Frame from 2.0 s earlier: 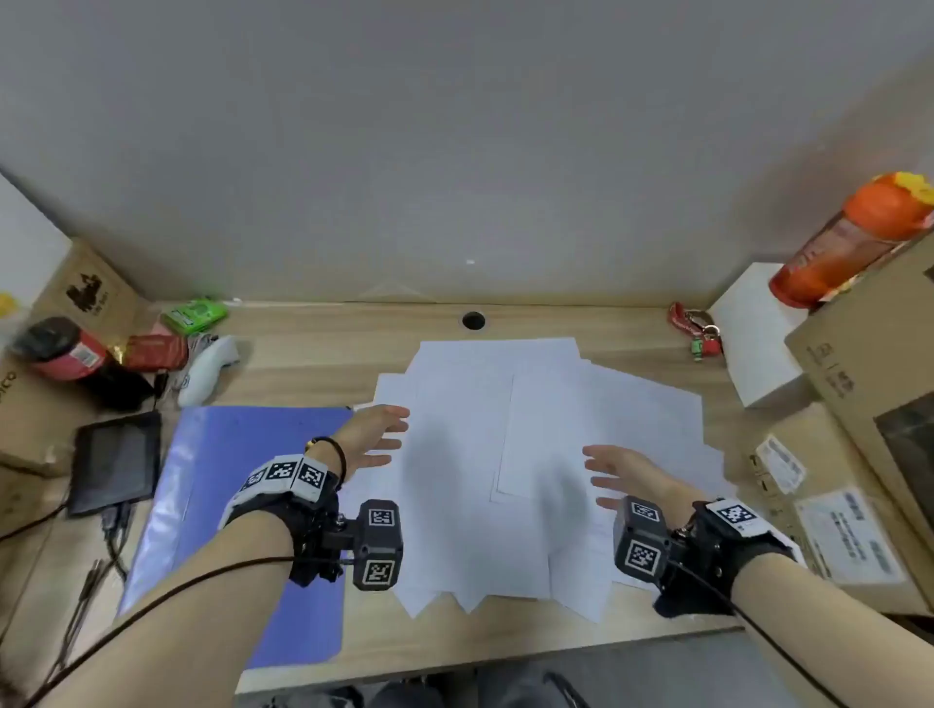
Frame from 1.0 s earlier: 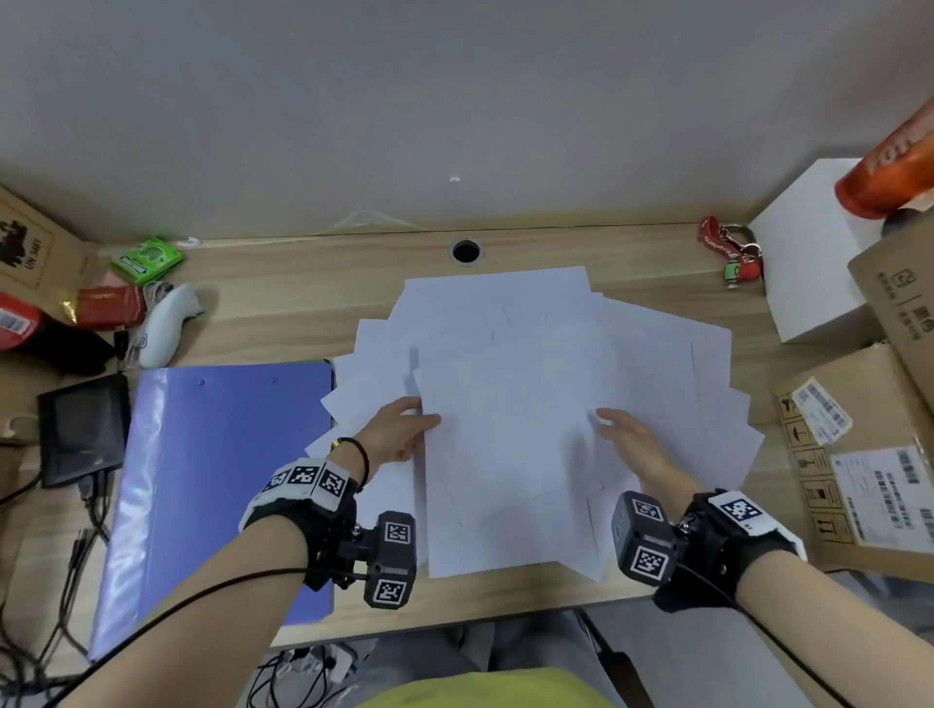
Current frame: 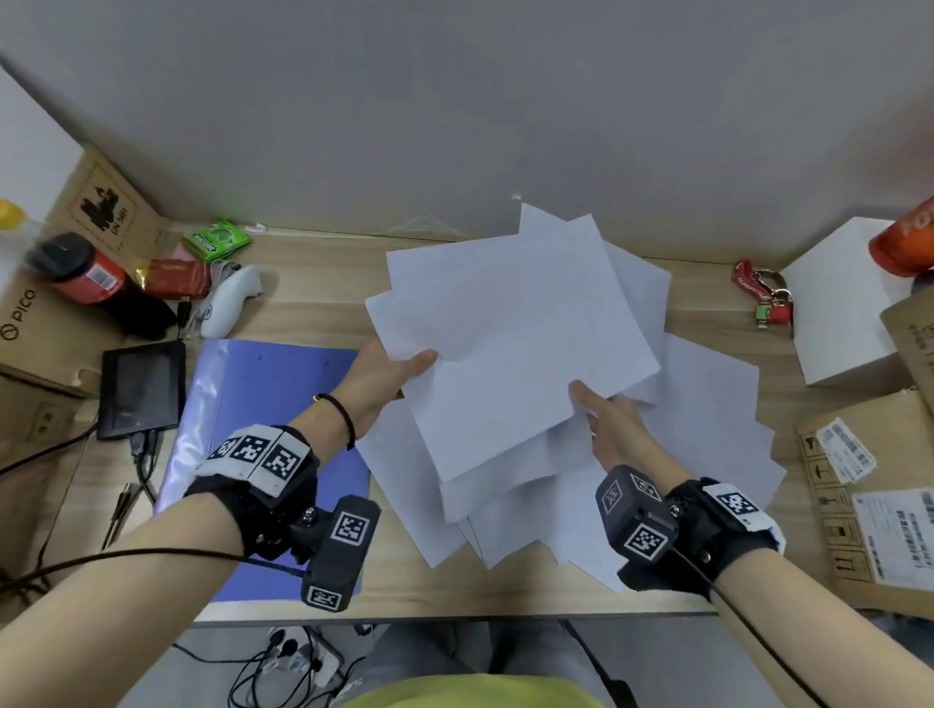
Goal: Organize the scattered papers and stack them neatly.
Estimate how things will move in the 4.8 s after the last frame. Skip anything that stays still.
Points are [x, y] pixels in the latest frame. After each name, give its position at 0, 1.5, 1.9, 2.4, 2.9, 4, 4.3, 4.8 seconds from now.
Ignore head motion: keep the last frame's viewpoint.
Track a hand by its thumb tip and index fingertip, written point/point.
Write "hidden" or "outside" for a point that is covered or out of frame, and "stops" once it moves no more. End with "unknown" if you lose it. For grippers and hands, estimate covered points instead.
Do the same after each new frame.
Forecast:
stack of white paper sheets: [511, 350] [505, 421] [485, 420] [474, 434] [467, 430] [526, 441] [514, 416] [490, 362]
left hand: [438, 348]/[431, 325] [415, 386]/[421, 404] [404, 373]/[408, 397] [385, 472]/[388, 474] [371, 438]/[367, 415] [425, 419]/[406, 405] [459, 408]/[449, 390] [435, 384]/[425, 346]
right hand: [566, 379]/[570, 390] [604, 454]/[616, 459] [582, 453]/[602, 454] [555, 444]/[575, 438] [519, 449]/[560, 433] [594, 477]/[583, 463] [569, 473]/[559, 452] [542, 411]/[528, 376]

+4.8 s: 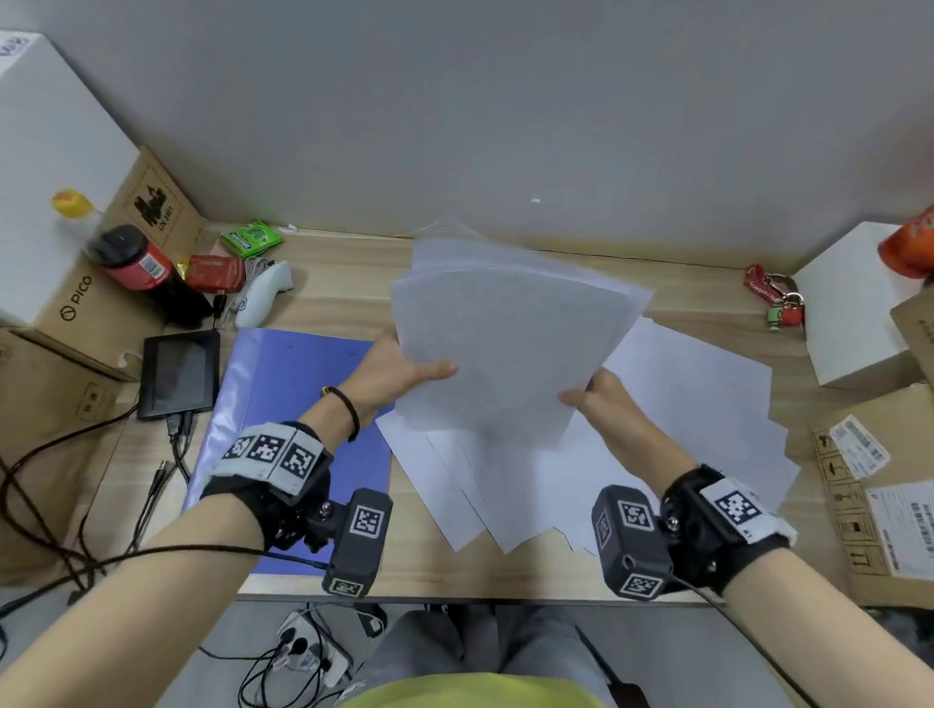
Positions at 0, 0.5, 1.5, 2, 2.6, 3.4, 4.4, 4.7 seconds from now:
stack of white paper sheets: [511, 347] [541, 344] [565, 447] [557, 448] [551, 450] [544, 415] [479, 461] [486, 445]
left hand: [460, 365]/[450, 332] [464, 356]/[459, 332] [456, 404]/[424, 372] [468, 398]/[431, 377] [469, 395]/[467, 386] [538, 208]/[531, 201] [381, 409]/[391, 407] [429, 385]/[428, 387]
right hand: [560, 396]/[546, 363] [581, 365]/[580, 355] [616, 459]/[642, 464] [608, 456]/[614, 460] [603, 458]/[615, 459] [597, 461]/[599, 462] [592, 433]/[576, 450] [562, 412]/[558, 425]

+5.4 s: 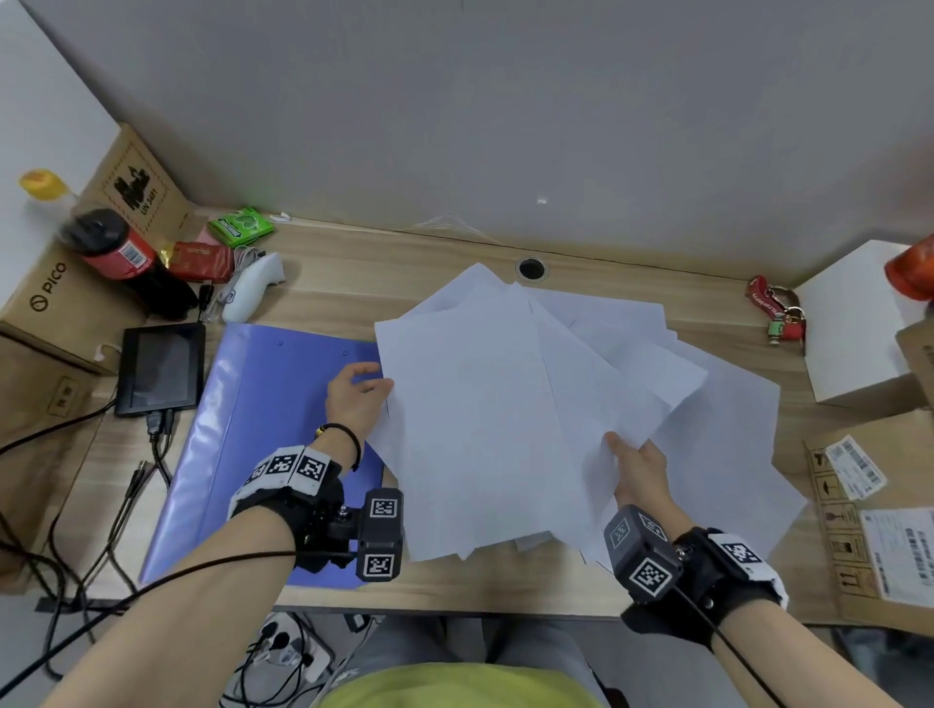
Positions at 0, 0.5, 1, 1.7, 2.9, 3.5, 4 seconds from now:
stack of white paper sheets: [489, 426] [476, 442] [425, 367] [497, 411] [495, 468] [518, 326] [531, 345]
left hand: [390, 381]/[380, 370] [403, 417]/[400, 406] [370, 330]/[376, 326] [425, 395]/[420, 384] [451, 393]/[446, 378] [464, 337]/[453, 305] [477, 343]/[470, 318]
right hand: [608, 438]/[604, 429] [560, 464]/[563, 459] [604, 470]/[608, 473] [564, 448]/[569, 444] [604, 375]/[577, 395] [579, 374]/[575, 344] [603, 381]/[598, 336]

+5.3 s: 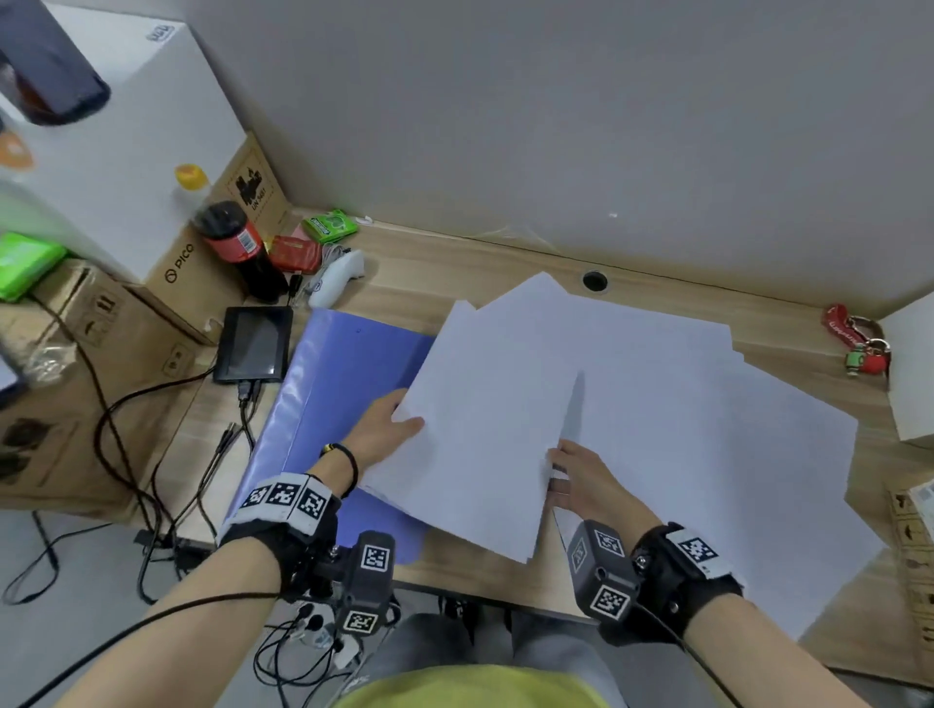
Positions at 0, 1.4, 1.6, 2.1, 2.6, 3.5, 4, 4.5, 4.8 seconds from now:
stack of white paper sheets: [479, 438] [383, 384] stops
bunch of loose white paper sheets: [649, 416] [649, 416] [630, 370] [713, 369] [742, 388] [776, 318] [695, 354] [659, 426] [665, 431]
left hand: [425, 414]/[428, 398] [479, 401]/[485, 403] [504, 419]/[499, 408] [504, 407]/[502, 401] [550, 379]/[541, 378] [730, 238]/[707, 267] [510, 320]/[509, 310] [477, 386]/[472, 374] [503, 416]/[486, 384]
right hand: [548, 460]/[538, 461] [637, 456]/[658, 448] [604, 450]/[632, 449] [703, 492]/[705, 476] [683, 520]/[665, 500] [692, 519]/[679, 507] [709, 527]/[692, 503] [765, 535]/[767, 532] [726, 535]/[718, 514]

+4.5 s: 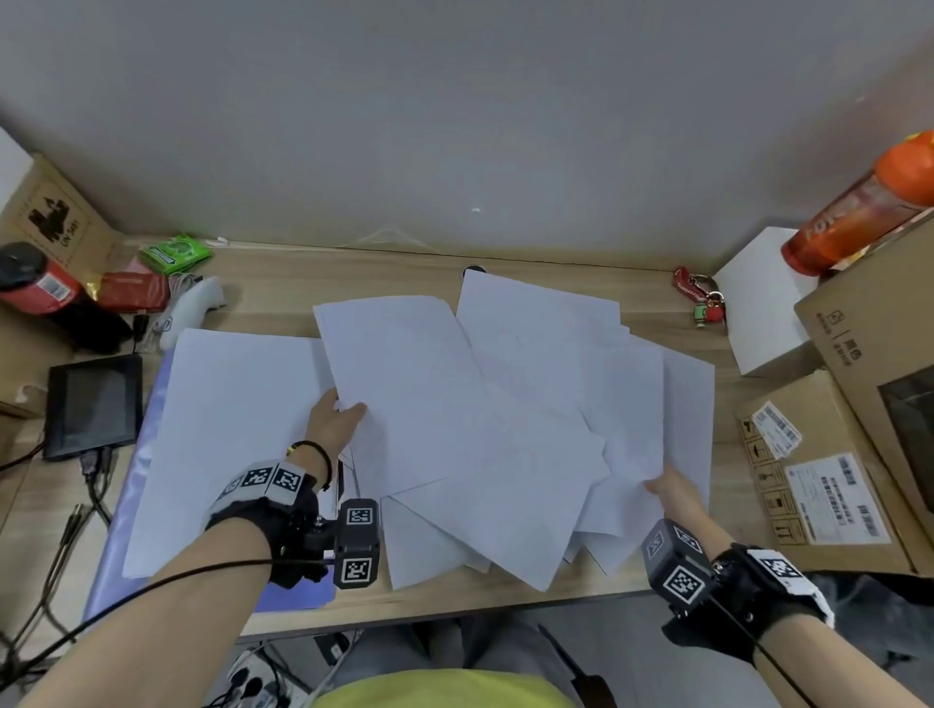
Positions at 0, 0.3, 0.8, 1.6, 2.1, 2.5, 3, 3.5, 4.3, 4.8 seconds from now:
bunch of loose white paper sheets: [489, 431] [488, 441] [473, 371] [489, 436] [486, 415] [479, 343] [500, 378] [493, 398] [479, 376] [489, 322]
left hand: [364, 403]/[358, 391] [395, 429]/[375, 398] [374, 381]/[369, 360] [390, 406]/[389, 398] [407, 360]/[407, 354] [338, 289]/[333, 282] [398, 356]/[397, 357] [415, 388]/[419, 362] [364, 365]/[374, 339] [330, 308]/[337, 289]
right hand: [647, 483]/[650, 479] [615, 492]/[608, 473] [613, 486]/[600, 464] [604, 456]/[587, 459] [562, 489]/[570, 476] [617, 477]/[619, 474] [581, 467]/[605, 474] [589, 482]/[582, 476] [589, 473]/[592, 473] [598, 502]/[607, 501]

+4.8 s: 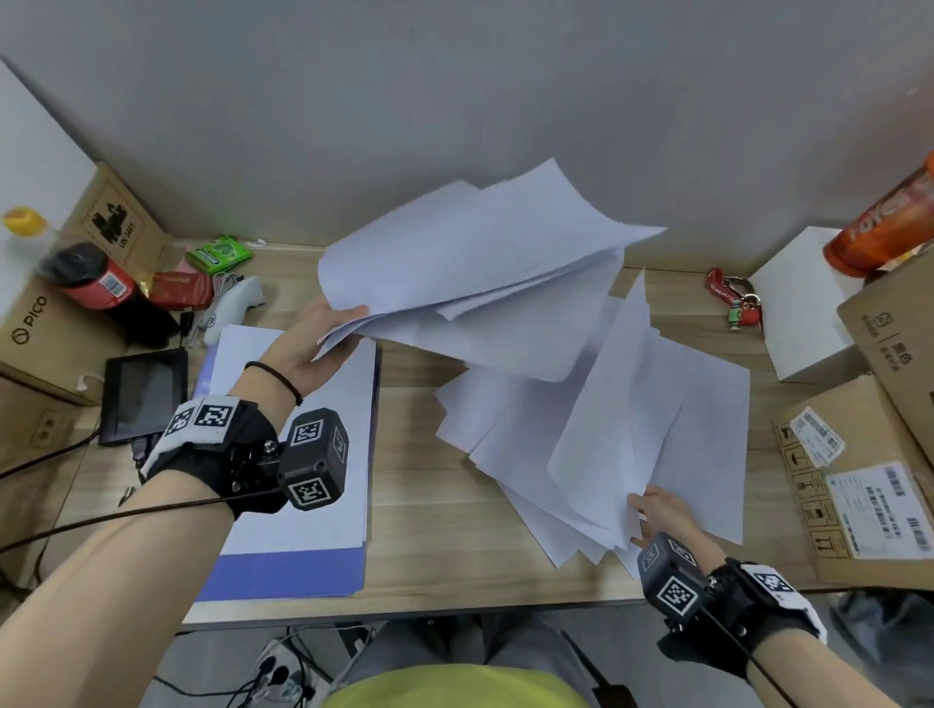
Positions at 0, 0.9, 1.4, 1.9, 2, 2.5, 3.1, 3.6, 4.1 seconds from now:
bunch of loose white paper sheets: [518, 321] [518, 432] [518, 428] [513, 464] [513, 469] [528, 476] [506, 453] [518, 467] [523, 449]
left hand: [365, 305]/[372, 287] [425, 449]/[435, 428] [406, 426]/[416, 408] [403, 376]/[417, 376] [411, 365]/[425, 367] [488, 414]/[486, 410] [397, 408]/[368, 406] [430, 446]/[416, 430] [412, 405]/[399, 397]
right hand: [626, 506]/[635, 504] [597, 489]/[598, 483] [609, 490]/[607, 479] [624, 505]/[615, 493] [625, 505]/[616, 494] [619, 498]/[603, 477] [643, 488]/[629, 478] [606, 466]/[606, 472] [625, 465]/[623, 466]

